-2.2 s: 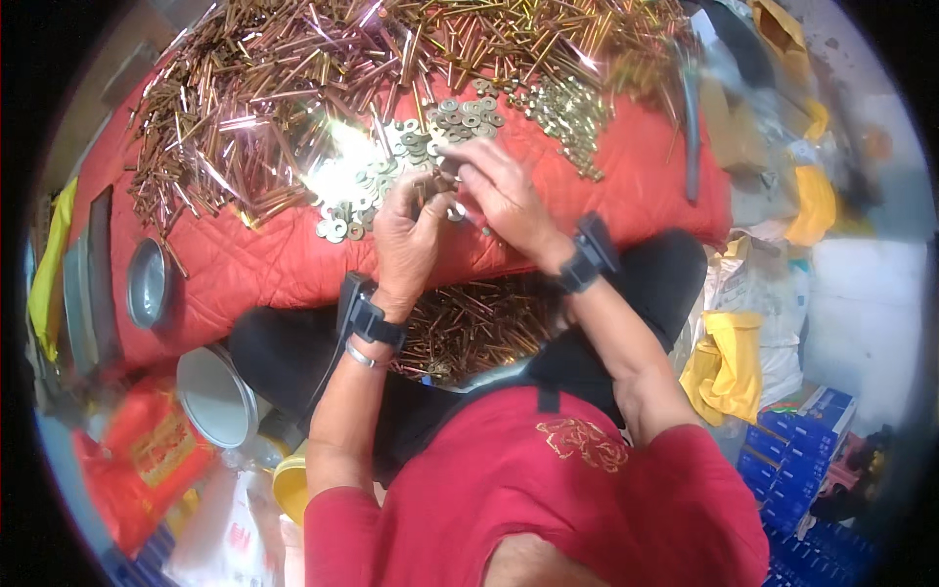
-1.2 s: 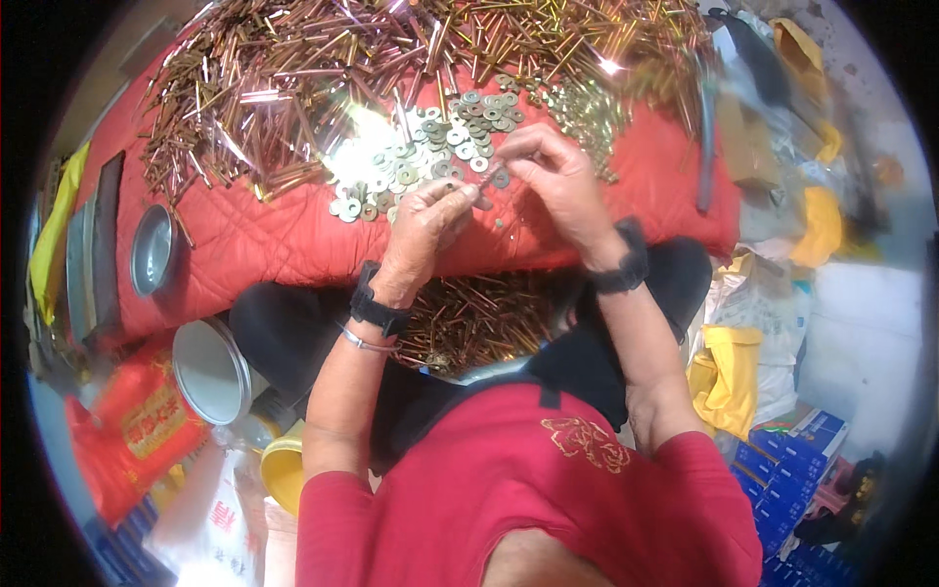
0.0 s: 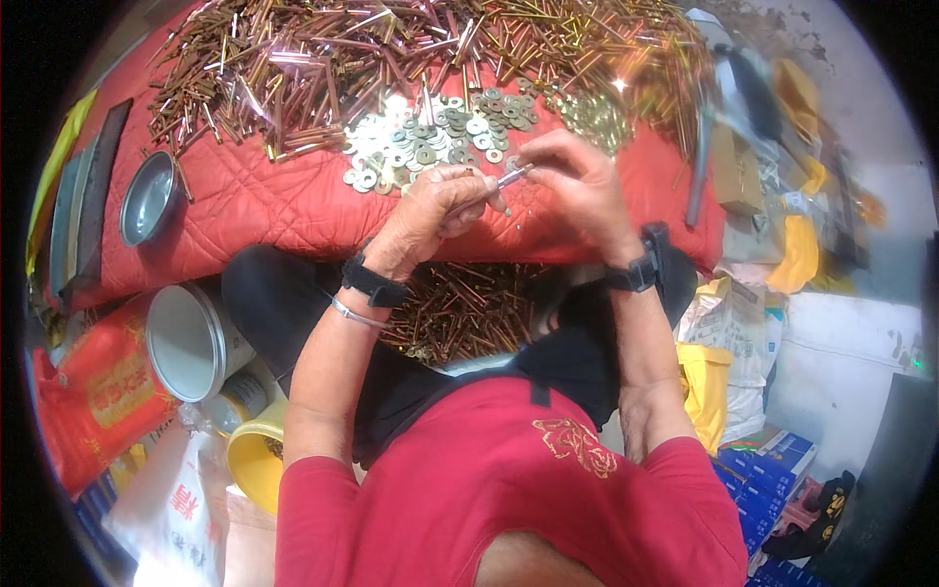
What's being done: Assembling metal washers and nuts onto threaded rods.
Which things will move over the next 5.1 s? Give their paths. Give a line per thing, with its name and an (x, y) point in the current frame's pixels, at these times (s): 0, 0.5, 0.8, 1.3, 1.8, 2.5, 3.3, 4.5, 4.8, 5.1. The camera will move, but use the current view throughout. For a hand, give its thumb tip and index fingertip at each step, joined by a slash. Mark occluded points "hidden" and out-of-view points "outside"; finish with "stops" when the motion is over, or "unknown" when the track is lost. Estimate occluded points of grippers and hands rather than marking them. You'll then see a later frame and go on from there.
brass threaded bolt: hidden hidden hidden hidden hidden hidden hidden hidden (542, 161) (528, 184)
left hand: (490, 180)/(494, 202) (491, 189)/(492, 211) (499, 194)/(498, 215) (496, 190)/(494, 209) (497, 188)/(497, 208) (492, 191)/(494, 209) (497, 194)/(493, 214) (484, 178)/(492, 165) (502, 199)/(513, 186) (472, 176)/(478, 153)
right hand: (532, 167)/(527, 152) (531, 182)/(529, 178) (533, 182)/(528, 186) (530, 163)/(527, 160) (531, 173)/(535, 179) (519, 174)/(525, 176) (527, 162)/(527, 180) (575, 151)/(564, 137) (553, 177)/(556, 167) (538, 191)/(531, 179)

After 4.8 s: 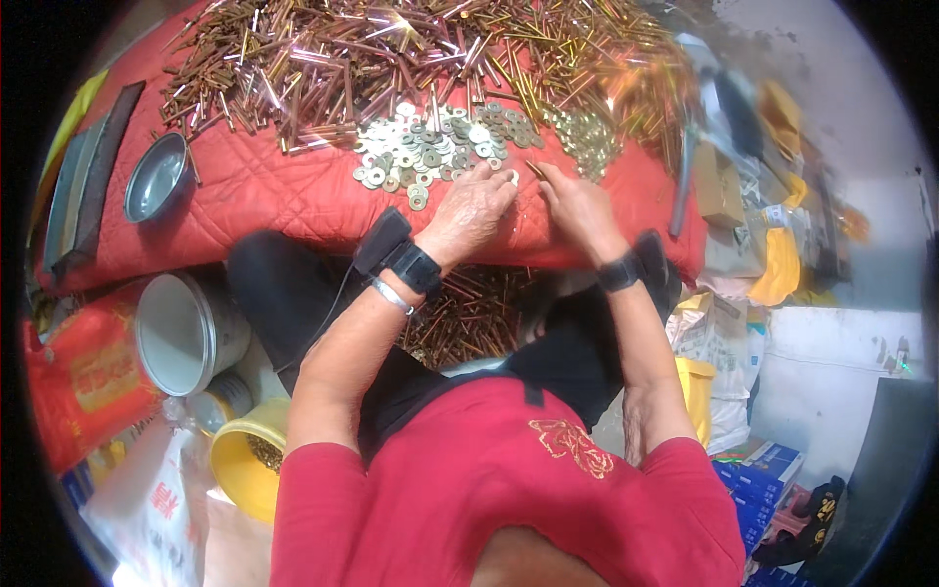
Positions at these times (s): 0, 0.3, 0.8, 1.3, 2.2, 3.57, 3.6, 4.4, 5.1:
copper-colored metal sleeve: hidden hidden (463, 172) (454, 164) (457, 162) (476, 182) (476, 182) (499, 182) (503, 203)
brass threaded bolt: (537, 172) (525, 190) (514, 183) (508, 180) (495, 174) (466, 173) (466, 175) (513, 173) (524, 189)
left hand: (499, 204)/(510, 193) (474, 181)/(480, 159) (457, 155)/(460, 146) (444, 151)/(446, 140) (432, 153)/(436, 145) (472, 185)/(479, 174) (474, 186)/(481, 175) (493, 182)/(501, 201) (494, 201)/(497, 223)
right hand: (547, 186)/(550, 178) (534, 197)/(528, 186) (520, 191)/(516, 191) (524, 194)/(515, 191) (508, 182)/(500, 167) (568, 155)/(563, 150) (568, 153)/(563, 150) (519, 177)/(517, 165) (525, 189)/(522, 193)

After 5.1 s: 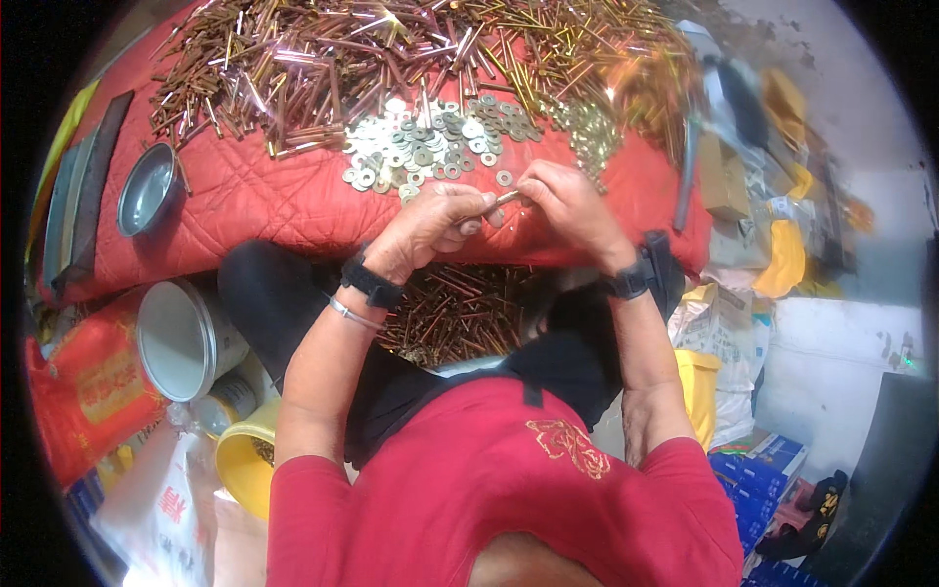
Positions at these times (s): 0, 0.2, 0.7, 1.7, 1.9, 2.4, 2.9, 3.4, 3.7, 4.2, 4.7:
brass threaded bolt: (520, 186) (523, 190) (522, 186) (507, 196) (503, 202) (500, 193) hidden hidden hidden hidden hidden
bunch of copper-colored sleeves: hidden hidden hidden hidden hidden hidden (310, 135) (313, 124) (314, 119) (371, 123) (411, 134)
left hand: (488, 199)/(492, 222) (494, 199)/(494, 222) (491, 198)/(494, 216) (492, 197)/(494, 219) (494, 199)/(496, 223) (485, 196)/(487, 217) (480, 212)/(485, 213) (306, 145)/(310, 126) (315, 132)/(310, 126) (372, 118)/(384, 113) (420, 138)/(427, 130)
right hand: (521, 185)/(519, 189) (526, 187)/(516, 190) (524, 170)/(524, 133) (515, 188)/(507, 161) (512, 182)/(502, 152) (515, 173)/(511, 145) (534, 152)/(532, 138) (523, 113)/(528, 96) (553, 110)/(558, 105) (586, 143)/(577, 128) (545, 135)/(542, 129)

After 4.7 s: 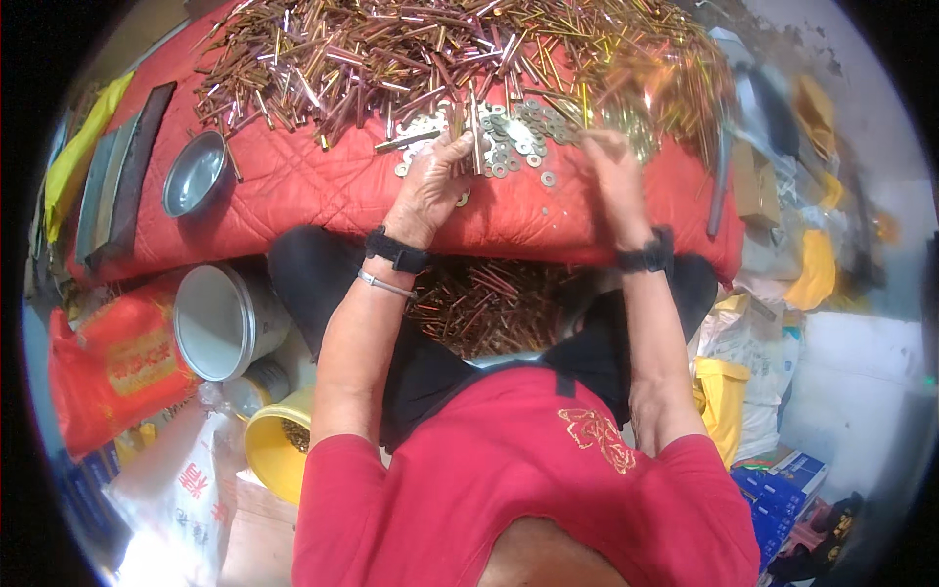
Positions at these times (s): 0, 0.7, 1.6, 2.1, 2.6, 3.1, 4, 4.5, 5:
bunch of copper-colored sleeves: (461, 132) (461, 146) (458, 150) (454, 147) (453, 147) (438, 149) (459, 146) (461, 153) (494, 165)
brass threaded bolt: (585, 112) (571, 176) (560, 178) (555, 170) (541, 169) (525, 168) (476, 140) (477, 149) (530, 166)
left hand: (469, 137)/(475, 130) (479, 148)/(480, 144) (476, 149)/(480, 141) (477, 149)/(471, 149) (469, 155)/(474, 146) (464, 146)/(461, 143) (457, 154)/(475, 160) (461, 158)/(477, 165) (510, 174)/(515, 188)
right hand: (586, 138)/(583, 133) (579, 183)/(573, 175) (572, 178)/(562, 176) (565, 170)/(553, 170) (528, 163)/(532, 165) (538, 180)/(529, 167) (645, 196)/(654, 193) (599, 173)/(604, 166) (552, 160)/(543, 151)

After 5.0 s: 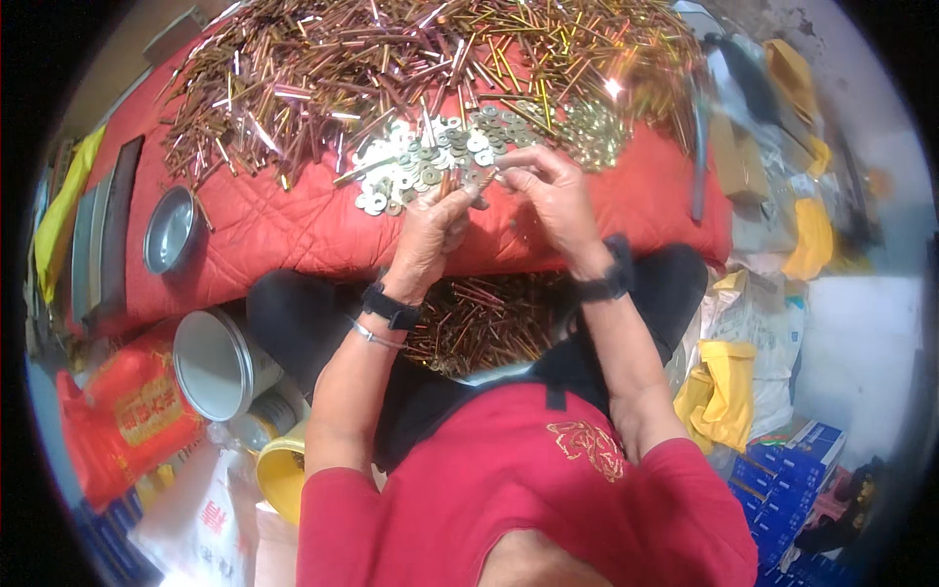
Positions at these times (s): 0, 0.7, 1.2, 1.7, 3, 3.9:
bunch of copper-colored sleeves: (448, 186) (441, 181) (448, 187) (462, 194) (465, 203) (456, 195)
brass threaded bolt: (489, 179) (488, 177) (493, 188) (502, 208) (508, 206) (497, 201)
left hand: (470, 191)/(477, 204) (465, 188)/(476, 203) (472, 193)/(478, 209) (477, 207)/(485, 227) (490, 209)/(488, 225) (486, 204)/(483, 223)
right hand: (511, 170)/(500, 161) (509, 172)/(499, 158) (504, 181)/(497, 166) (516, 201)/(516, 195) (519, 193)/(518, 199) (509, 181)/(501, 149)

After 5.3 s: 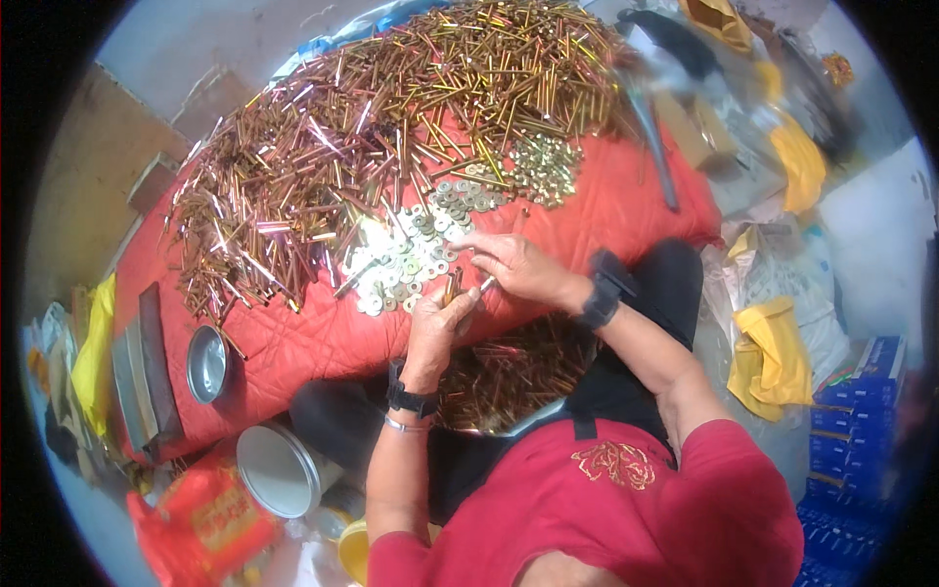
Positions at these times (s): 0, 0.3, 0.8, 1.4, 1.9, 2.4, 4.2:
bunch of copper-colored sleeves: (452, 286) (431, 288) (470, 300) (417, 280) (422, 283) (425, 272) (421, 285)
brass threaded bolt: (486, 285) (463, 280) hidden hidden hidden hidden hidden
brass threaded bolt: hidden hidden hidden (490, 209) (501, 215) (487, 235) (416, 253)
left hand: (472, 291)/(473, 302) (451, 284)/(459, 299) (472, 301)/(468, 304) (416, 267)/(430, 266) (411, 269)/(426, 263) (412, 263)/(426, 254) (410, 270)/(427, 267)
right hand: (472, 262)/(455, 248) (470, 264)/(457, 254) (490, 166)/(500, 157) (506, 215)/(500, 212) (506, 232)/(511, 222) (492, 239)/(485, 232) (521, 208)/(524, 203)

